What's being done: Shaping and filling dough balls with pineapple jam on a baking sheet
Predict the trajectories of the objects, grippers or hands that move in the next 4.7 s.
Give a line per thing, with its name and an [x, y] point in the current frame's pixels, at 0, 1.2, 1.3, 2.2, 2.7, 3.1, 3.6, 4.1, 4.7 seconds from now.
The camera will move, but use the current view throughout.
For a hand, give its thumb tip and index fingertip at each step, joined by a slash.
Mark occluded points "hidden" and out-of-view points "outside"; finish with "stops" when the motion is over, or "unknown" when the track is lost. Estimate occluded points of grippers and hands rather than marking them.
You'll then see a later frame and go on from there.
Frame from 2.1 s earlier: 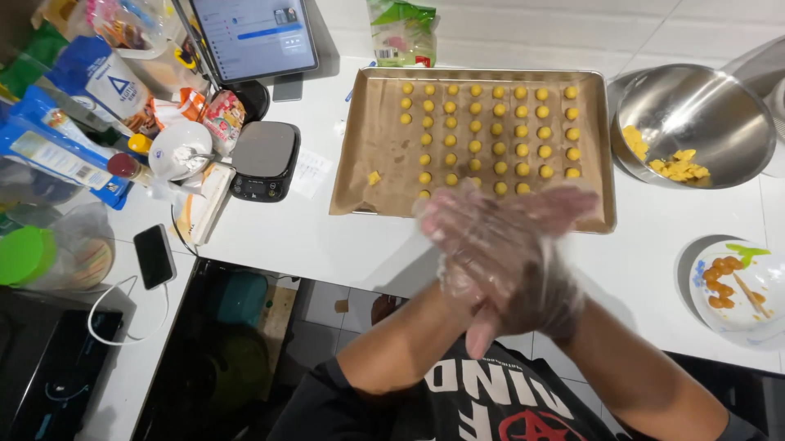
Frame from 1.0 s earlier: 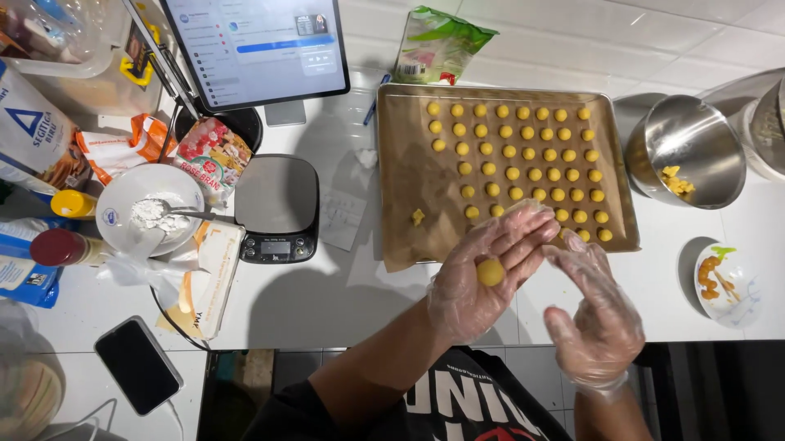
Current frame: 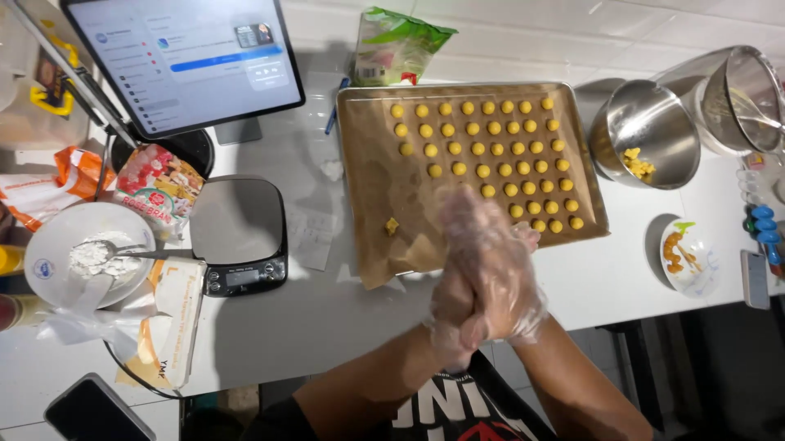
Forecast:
yellow dough ball: hidden hidden hidden hidden hidden hidden [487, 272] [488, 283] [500, 294]
left hand: [445, 284]/[457, 218] [421, 304]/[470, 254] [460, 242]/[507, 234] [509, 213]/[584, 215] [556, 230]/[646, 236] [494, 316]/[490, 204] [482, 221]/[532, 208] [496, 236]/[530, 210] [510, 251]/[541, 223]
right hand: [477, 348]/[469, 214] [491, 360]/[554, 227] [486, 368]/[521, 236] [501, 348]/[470, 244] [495, 327]/[487, 246] [562, 389]/[535, 248] [510, 320]/[547, 272] [492, 308]/[514, 288] [500, 300]/[514, 282]

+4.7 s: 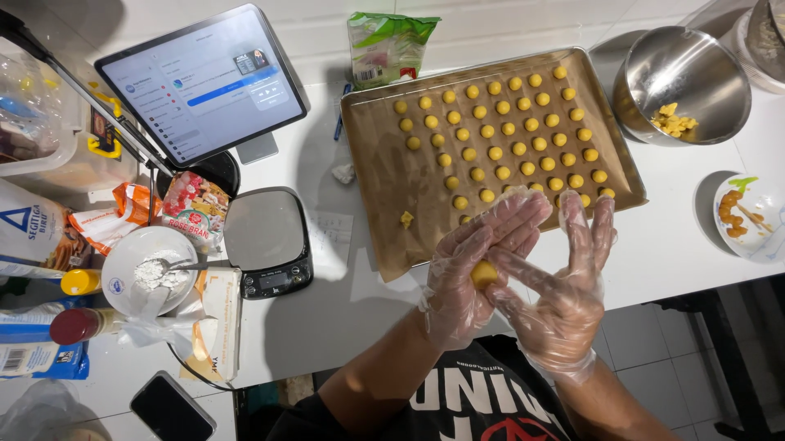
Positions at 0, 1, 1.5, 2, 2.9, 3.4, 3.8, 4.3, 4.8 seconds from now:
yellow dough ball: [485, 274] [523, 288] hidden hidden [581, 280] [585, 266] [533, 264] [448, 247] [439, 261]
left hand: [488, 230]/[519, 199] [501, 258]/[560, 209] [597, 344]/[537, 213] [724, 331]/[698, 226] [558, 238]/[583, 236] [551, 239]/[581, 208] [494, 238]/[530, 214] [430, 230]/[456, 220] [412, 236]/[446, 210]
right hand: [488, 281]/[498, 261] [594, 341]/[600, 223] [589, 356]/[577, 223] [730, 242]/[745, 205] [737, 317]/[710, 240] [706, 290]/[694, 227] [552, 282]/[533, 256] [459, 264]/[456, 223] [436, 273]/[427, 256]

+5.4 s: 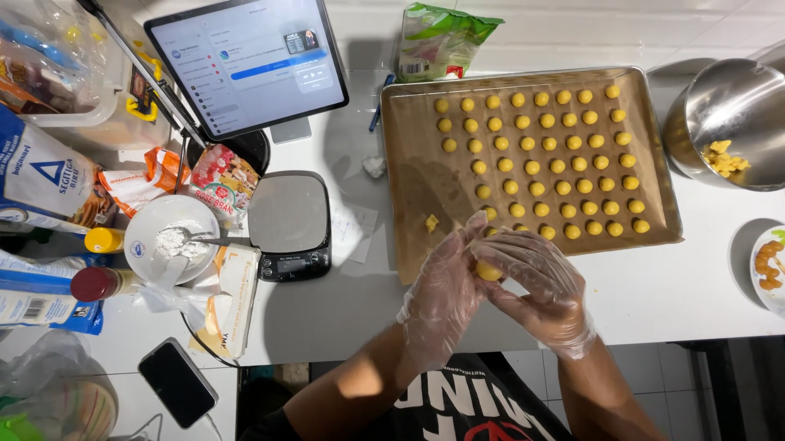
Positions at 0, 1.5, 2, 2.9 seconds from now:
yellow dough ball: [488, 269] [468, 183] hidden hidden
left hand: [457, 234]/[490, 217] [396, 197]/[420, 188] [391, 188]/[413, 180] [459, 191]/[457, 164]
right hand: [476, 279]/[482, 254] [462, 192]/[459, 179] [454, 179]/[449, 165] [493, 162]/[506, 141]

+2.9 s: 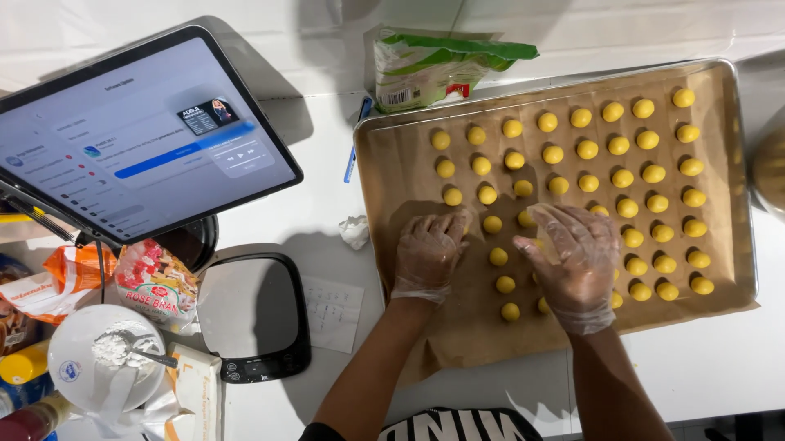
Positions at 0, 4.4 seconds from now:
left hand: [466, 243]/[463, 216] [431, 409]/[397, 390]
right hand: [511, 242]/[531, 212] outside

